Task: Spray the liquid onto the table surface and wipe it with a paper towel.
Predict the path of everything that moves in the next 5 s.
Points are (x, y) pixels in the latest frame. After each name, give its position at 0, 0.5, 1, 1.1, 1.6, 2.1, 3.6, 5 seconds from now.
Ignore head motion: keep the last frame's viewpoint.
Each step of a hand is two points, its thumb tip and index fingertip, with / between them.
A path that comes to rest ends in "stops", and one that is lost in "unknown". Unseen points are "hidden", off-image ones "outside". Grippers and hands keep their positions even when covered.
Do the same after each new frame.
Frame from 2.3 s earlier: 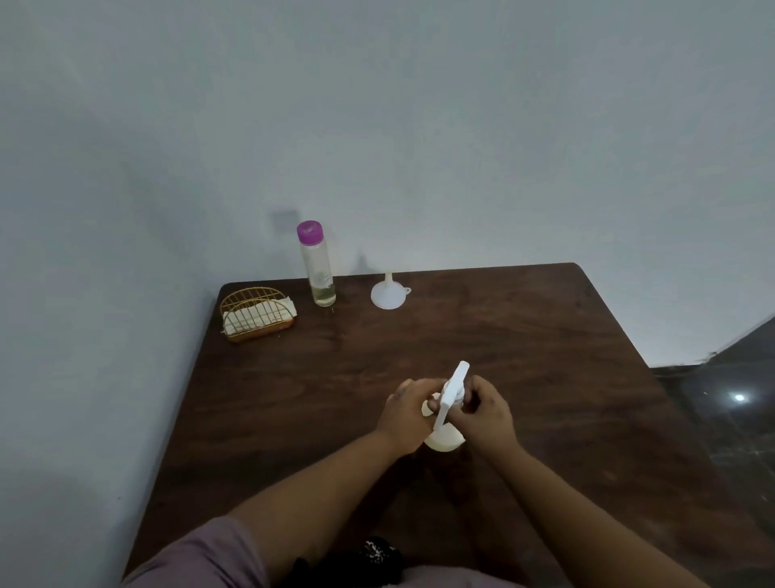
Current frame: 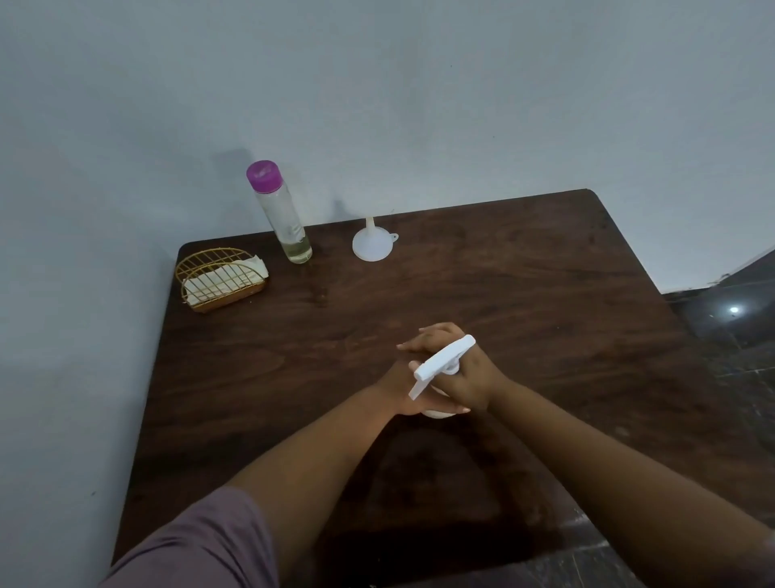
white plastic spray bottle: (440, 388) (458, 414) (531, 587) outside outside outside (479, 222) (444, 204)
right hand: (416, 361)/(406, 346) (450, 372)/(443, 365) (472, 497)/(467, 479) (479, 502)/(477, 507) (466, 577)/(497, 532) (556, 587)/(591, 546) (454, 263)/(487, 212) (276, 263)/(266, 264)

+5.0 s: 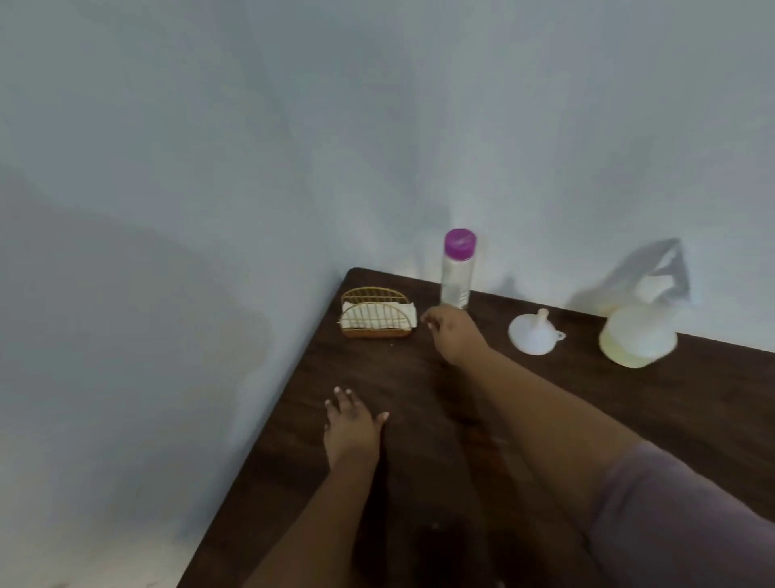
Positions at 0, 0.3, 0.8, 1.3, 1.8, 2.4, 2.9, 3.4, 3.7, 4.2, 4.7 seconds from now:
white paper towel: hidden (383, 311) (396, 299) (511, 487) outside (482, 572) outside outside (579, 542) (455, 510) outside
left hand: (383, 409)/(344, 387) (383, 414)/(344, 387) (386, 416)/(346, 388) (413, 455)/(385, 418) outside/(419, 522) outside/(359, 563) outside/(361, 562) outside/(344, 541) (372, 557)/(363, 501) (433, 507)/(455, 466) (504, 532)/(517, 487)
right hand: (433, 323)/(423, 319) (415, 317)/(406, 308) (415, 286)/(417, 290) (546, 466)/(575, 458) outside outside/(479, 551) outside outside/(369, 571) (551, 547)/(600, 520) (435, 527)/(461, 473) outside

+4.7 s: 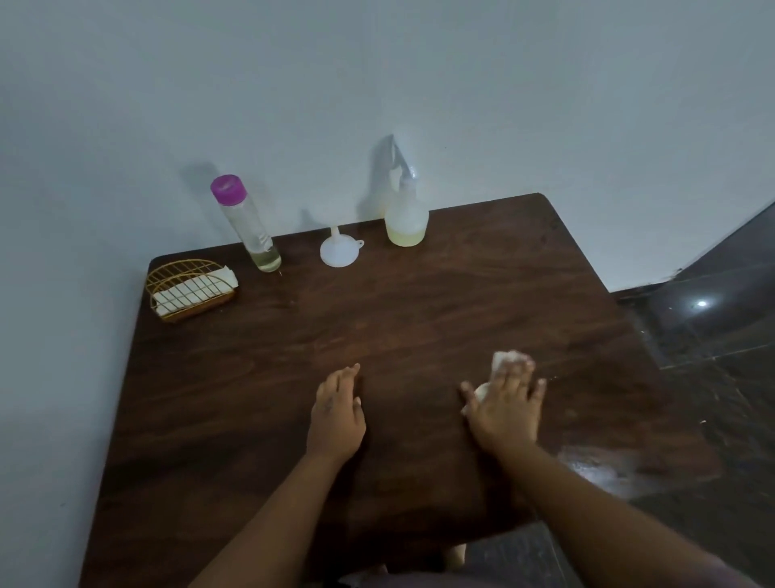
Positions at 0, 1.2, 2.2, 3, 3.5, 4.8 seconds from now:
white paper towel: (504, 369) (511, 451) (420, 511) (424, 500) (353, 569) (478, 526)
left hand: (353, 397)/(353, 362) (379, 490)/(375, 451) (386, 505)/(378, 463) (326, 568)/(319, 530) (333, 581)/outside (447, 504)/(439, 518)
right hand: (467, 381)/(511, 357) (482, 483)/(495, 443) (432, 521)/(421, 504) (435, 512)/(428, 488) (359, 584)/(349, 567) (489, 516)/(480, 528)

